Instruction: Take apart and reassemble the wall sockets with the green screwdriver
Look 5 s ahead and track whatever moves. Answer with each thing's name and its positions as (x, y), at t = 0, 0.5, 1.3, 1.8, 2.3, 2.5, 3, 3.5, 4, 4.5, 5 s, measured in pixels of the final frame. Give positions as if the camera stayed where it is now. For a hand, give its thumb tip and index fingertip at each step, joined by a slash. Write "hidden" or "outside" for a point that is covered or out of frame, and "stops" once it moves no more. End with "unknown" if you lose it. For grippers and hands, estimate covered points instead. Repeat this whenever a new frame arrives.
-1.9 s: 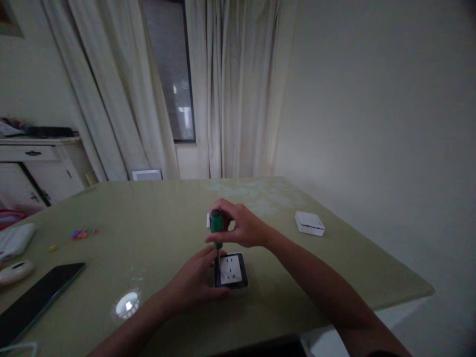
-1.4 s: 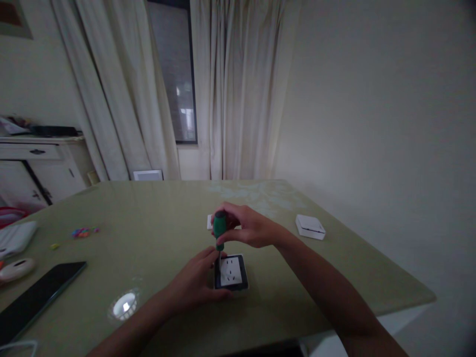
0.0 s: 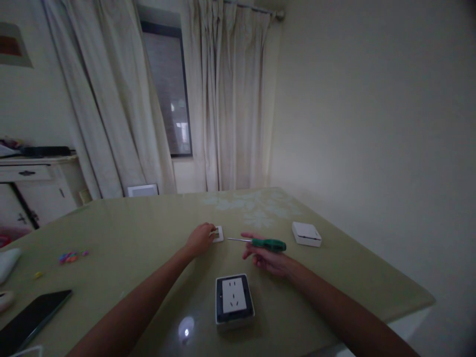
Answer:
green screwdriver: (259, 243) (253, 241) (263, 237) (265, 237) (264, 237) (265, 237) (265, 237) (265, 237) (266, 235) (251, 231) (227, 256)
five-hole wall socket box: (234, 299) (234, 299) (234, 301) (235, 302) (237, 304) (237, 304) (238, 305) (240, 306) (241, 307) (219, 333) (220, 336)
left hand: (217, 235)/(216, 231) (219, 235)/(218, 229) (242, 272)/(246, 278) (248, 286)/(250, 295) (245, 291)/(245, 292) (245, 290)/(245, 291) (246, 291)/(244, 294) (254, 308)/(247, 305) (251, 297)/(255, 284) (233, 303)/(230, 306) (233, 304)/(227, 301)
right hand: (245, 244)/(243, 240) (249, 257)/(243, 238) (256, 224)/(257, 233) (257, 223)/(258, 232) (256, 223)/(258, 232) (256, 223)/(258, 232) (257, 222)/(258, 232) (260, 219)/(259, 231) (264, 217)/(259, 230) (247, 208)/(244, 212) (218, 232)/(219, 240)

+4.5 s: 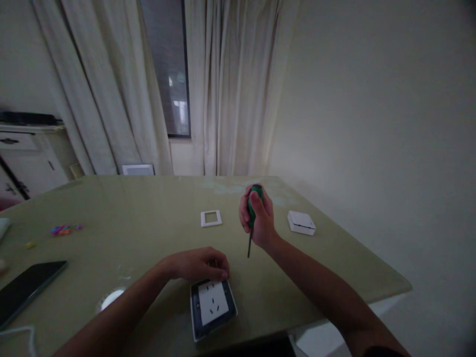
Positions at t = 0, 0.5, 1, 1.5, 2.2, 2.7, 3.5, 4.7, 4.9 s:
green screwdriver: (252, 216) (226, 239) (223, 245) (221, 256) (229, 260) (233, 253) (236, 257) stops
right hand: (251, 193)/(246, 197) (219, 215)/(219, 223) (216, 221)/(215, 228) (215, 262)/(210, 236) (236, 252)/(221, 233) (227, 243)/(225, 227) (227, 252)/(236, 243) (229, 259)/(205, 234) (230, 271)/(199, 227)

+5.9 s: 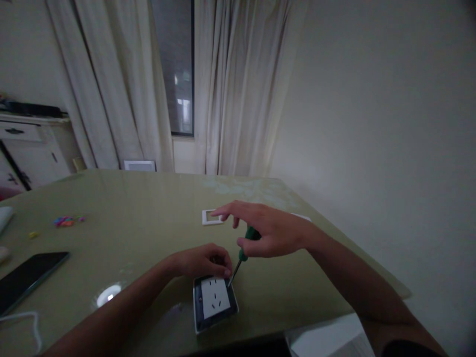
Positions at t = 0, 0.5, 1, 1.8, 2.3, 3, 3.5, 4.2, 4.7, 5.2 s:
green screwdriver: (244, 254) (239, 261) (233, 251) (231, 251) (234, 257) (233, 249) (222, 250) (223, 234) stops
five-hole wall socket box: (216, 300) (216, 301) (216, 300) (215, 301) (216, 301) (209, 298) (209, 298) (211, 282) stops
left hand: (232, 277)/(228, 278) (232, 278)/(228, 278) (231, 277)/(226, 277) (230, 278)/(225, 275) (230, 279)/(224, 276) (231, 275)/(223, 274) (233, 276)/(229, 273) (231, 255)/(222, 257) (229, 254)/(222, 255) (229, 253)/(224, 252)
right hand: (238, 242)/(212, 216) (234, 232)/(211, 213) (237, 243)/(218, 214) (232, 247)/(222, 224) (227, 265)/(222, 239) (227, 248)/(224, 223) (208, 266)/(210, 232) (218, 240)/(214, 217) (212, 243)/(217, 221) (219, 241)/(216, 223)

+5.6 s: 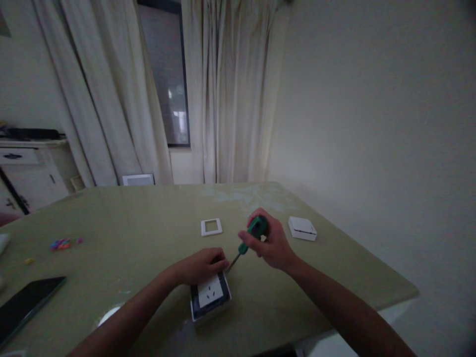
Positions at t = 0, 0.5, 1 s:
green screwdriver: (247, 242) (260, 219) (257, 226)
white square cover frame: (211, 227) (211, 229) (216, 281)
left hand: (227, 262)/(222, 267) (207, 237)/(203, 237) (207, 299)/(206, 289)
right hand: (237, 232)/(249, 228) (266, 208)/(268, 221) (262, 212)/(266, 222)

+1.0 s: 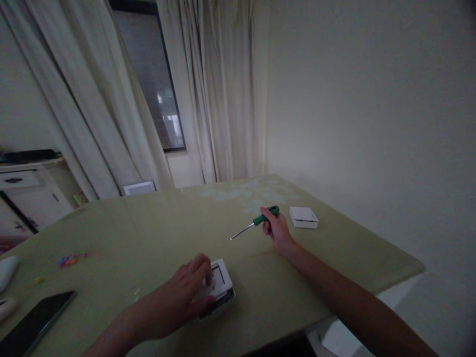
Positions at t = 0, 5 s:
white square cover frame: (214, 281) (280, 221)

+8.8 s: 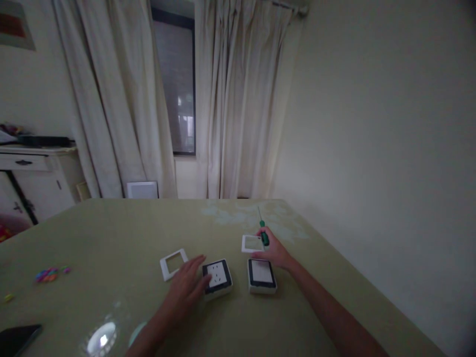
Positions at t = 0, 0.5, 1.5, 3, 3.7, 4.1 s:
green screwdriver: (263, 227) (242, 228) (229, 262) (228, 268) (227, 271) (229, 273)
five-hole wall socket box: (216, 278) (212, 297) (210, 308) stops
white square cover frame: (253, 244) (235, 248) stops
left hand: (204, 277)/(203, 261) (201, 323)/(215, 280) (196, 340)/(217, 285) stops
right hand: (251, 258)/(257, 238) (237, 250)/(240, 236) (220, 242)/(229, 253) (217, 256)/(228, 253) (216, 261)/(227, 256) (218, 261)/(228, 255)

